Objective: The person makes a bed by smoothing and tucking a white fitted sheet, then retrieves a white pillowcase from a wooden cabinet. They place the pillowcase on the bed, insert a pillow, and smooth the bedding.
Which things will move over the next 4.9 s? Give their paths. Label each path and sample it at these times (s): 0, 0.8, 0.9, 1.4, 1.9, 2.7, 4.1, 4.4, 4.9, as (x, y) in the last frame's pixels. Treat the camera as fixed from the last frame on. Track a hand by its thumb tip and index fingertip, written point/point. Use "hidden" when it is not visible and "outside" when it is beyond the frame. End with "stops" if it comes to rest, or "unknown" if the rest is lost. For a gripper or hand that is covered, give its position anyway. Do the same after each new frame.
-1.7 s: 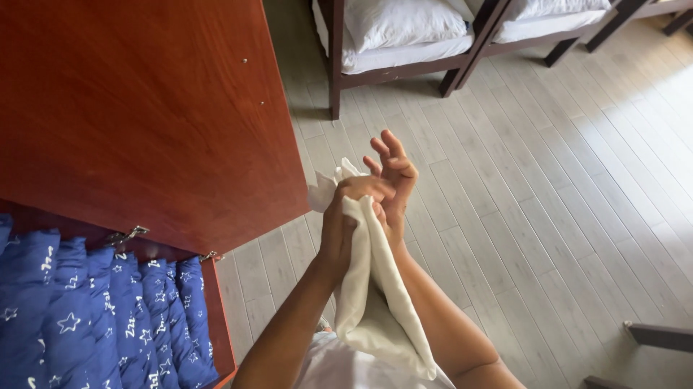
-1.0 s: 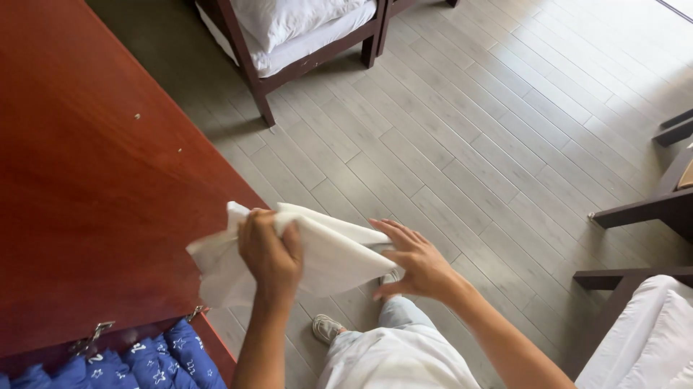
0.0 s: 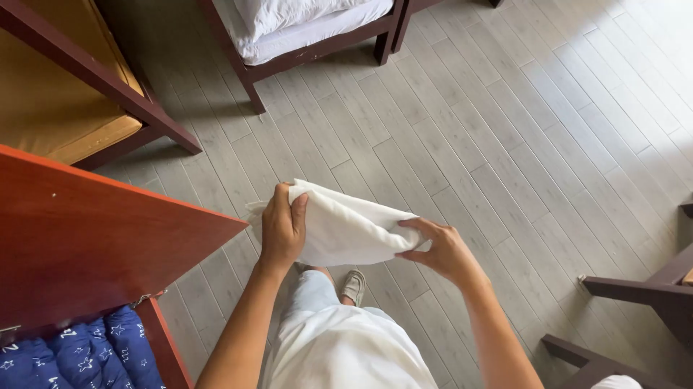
folded white pillowcase: (341, 227) (344, 80) (350, 68) outside outside outside outside outside outside
left hand: (303, 194)/(299, 191) (289, 78)/(290, 73) (301, 75)/(302, 62) outside outside outside outside outside outside
right hand: (396, 260)/(399, 224) (396, 107)/(398, 79) (402, 93)/(397, 74) outside outside outside outside outside outside

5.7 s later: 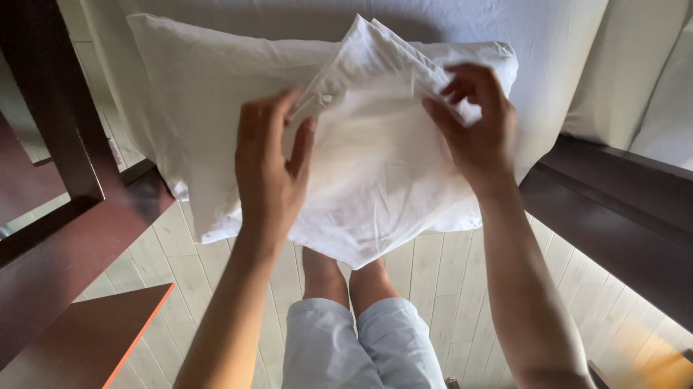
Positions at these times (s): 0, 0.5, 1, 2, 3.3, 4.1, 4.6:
folded white pillowcase: (374, 151) (367, 154) (367, 171) (347, 138) (349, 115) stops
white pillow: (249, 92) (249, 92) (249, 92) (249, 92) (499, 105) (474, 103) (484, 103)
left hand: (313, 130)/(306, 107) (302, 236)/(286, 228) (242, 206)/(211, 187) (218, 209)/(201, 208) (497, 209)/(481, 190) (475, 191)/(489, 170) (484, 201)/(464, 171)
right hand: (427, 106)/(448, 81) (420, 135)/(460, 82) (503, 159)/(506, 154) (497, 191)/(514, 173) (472, 222)/(475, 224) (483, 205)/(479, 207) (483, 211)/(479, 216)

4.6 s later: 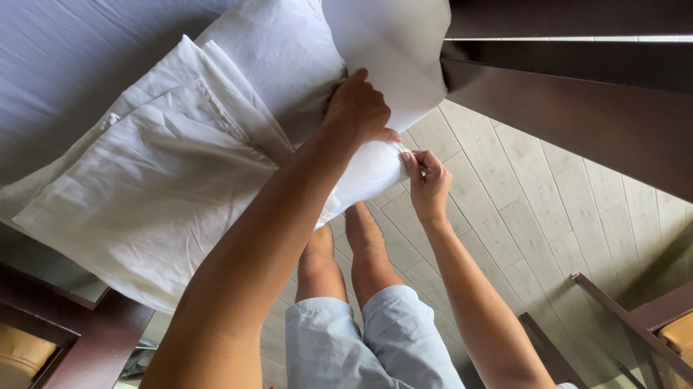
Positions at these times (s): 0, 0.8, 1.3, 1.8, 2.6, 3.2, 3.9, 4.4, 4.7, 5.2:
folded white pillowcase: (162, 178) (162, 178) (162, 178) (162, 178) (163, 179) (127, 205) (154, 191) (186, 175) stops
white pillow: (276, 76) (308, 108) (325, 83) (172, 171) (62, 224) (62, 224) (62, 224) (62, 224) (62, 224) (85, 219)
left hand: (396, 145)/(355, 129) (266, 207)/(238, 185) (101, 263)/(117, 251) (65, 285)/(80, 280) (89, 256)/(101, 243) (95, 280)/(34, 266) (153, 217)/(71, 217) (176, 184)/(115, 166) (162, 217)/(103, 206) (180, 269)/(134, 267)
right hand: (407, 153)/(408, 158) (395, 138)/(404, 111) (372, 85)/(367, 75) (369, 49)/(359, 46) (264, 83)/(287, 93) (238, 155)/(246, 113) (232, 171)/(214, 120) (213, 166)/(200, 108) (310, 103)/(317, 67) (377, 80)/(381, 110)

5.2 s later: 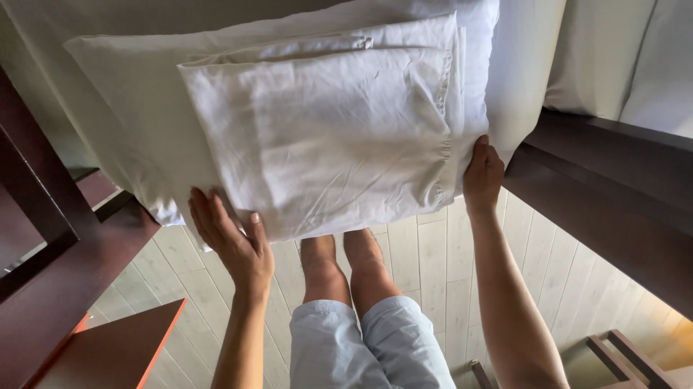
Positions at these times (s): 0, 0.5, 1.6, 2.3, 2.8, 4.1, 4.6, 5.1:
folded white pillowcase: (330, 135) (330, 135) (357, 118) (342, 125) (342, 125) hidden hidden hidden
white pillow: (173, 119) (162, 131) (181, 144) (187, 135) (219, 147) hidden hidden hidden
white fitted sheet: hidden hidden hidden hidden hidden (387, 178) (355, 193) (363, 203)
left hand: (255, 214)/(211, 192) (316, 184)/(272, 147) (162, 192)/(161, 180) (168, 218)/(173, 209) (249, 214)/(251, 211) (411, 186)/(413, 194) (414, 195)/(415, 203) (416, 201)/(419, 205)
right hand: (485, 139)/(468, 161) (421, 156)/(430, 123) (371, 149)/(387, 102) (456, 185)/(479, 164) (445, 191)/(430, 191) (445, 185)/(432, 187) (465, 183)/(451, 180) (467, 188)/(455, 190)

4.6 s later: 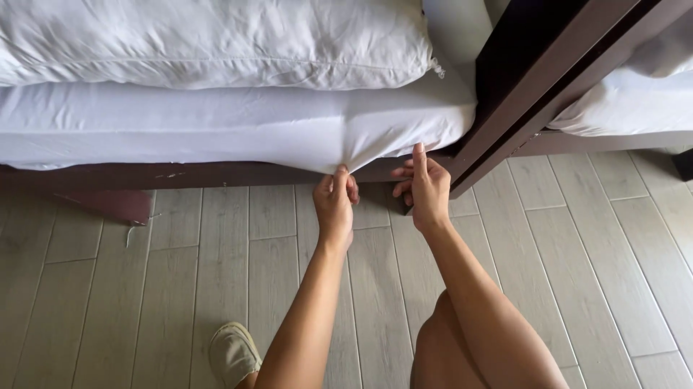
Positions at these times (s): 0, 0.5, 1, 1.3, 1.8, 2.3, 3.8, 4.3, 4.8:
white fitted sheet: (238, 128) (245, 135) (256, 131) (253, 130) (264, 132) (241, 125) (260, 127) (269, 126) (274, 127)
left hand: (344, 167)/(350, 190) (346, 172)/(357, 193) (378, 155)/(394, 176) (387, 171)/(401, 191) (394, 173)/(405, 196) (383, 173)/(366, 155) (384, 166)/(373, 141) (391, 168)/(372, 139) (389, 172)/(372, 142)
right hand: (421, 145)/(407, 166) (423, 141)/(410, 162) (431, 159)/(432, 187) (432, 165)/(433, 190) (407, 185)/(405, 167) (406, 159)/(409, 157) (385, 172)/(396, 135) (408, 178)/(422, 142) (466, 138)/(436, 119)

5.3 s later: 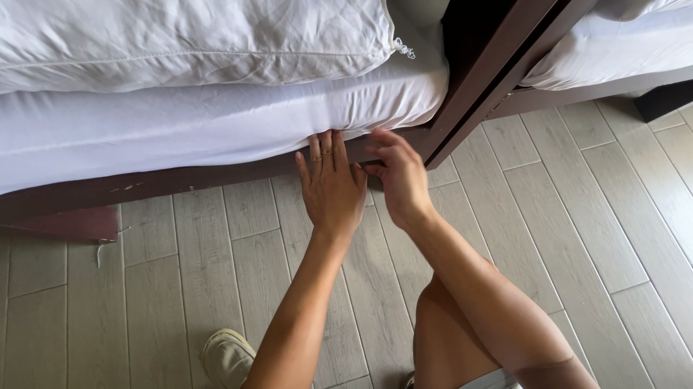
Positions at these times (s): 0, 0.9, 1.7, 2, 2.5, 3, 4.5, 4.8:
white fitted sheet: (222, 128) (213, 126) (211, 128) (202, 125) (198, 125) (193, 126) (221, 130) (218, 131)
left hand: (356, 165)/(333, 130) (337, 174)/(321, 140) (342, 171)/(319, 133) (340, 174)/(320, 130) (343, 174)/(322, 129) (341, 175)/(322, 131) (338, 180)/(317, 138) (337, 182)/(317, 138)
right hand: (397, 145)/(388, 127) (349, 171)/(346, 127) (420, 130)/(412, 109) (442, 121)/(420, 108) (436, 123)/(421, 107) (358, 176)/(347, 132) (392, 176)/(402, 135) (396, 171)/(408, 126)

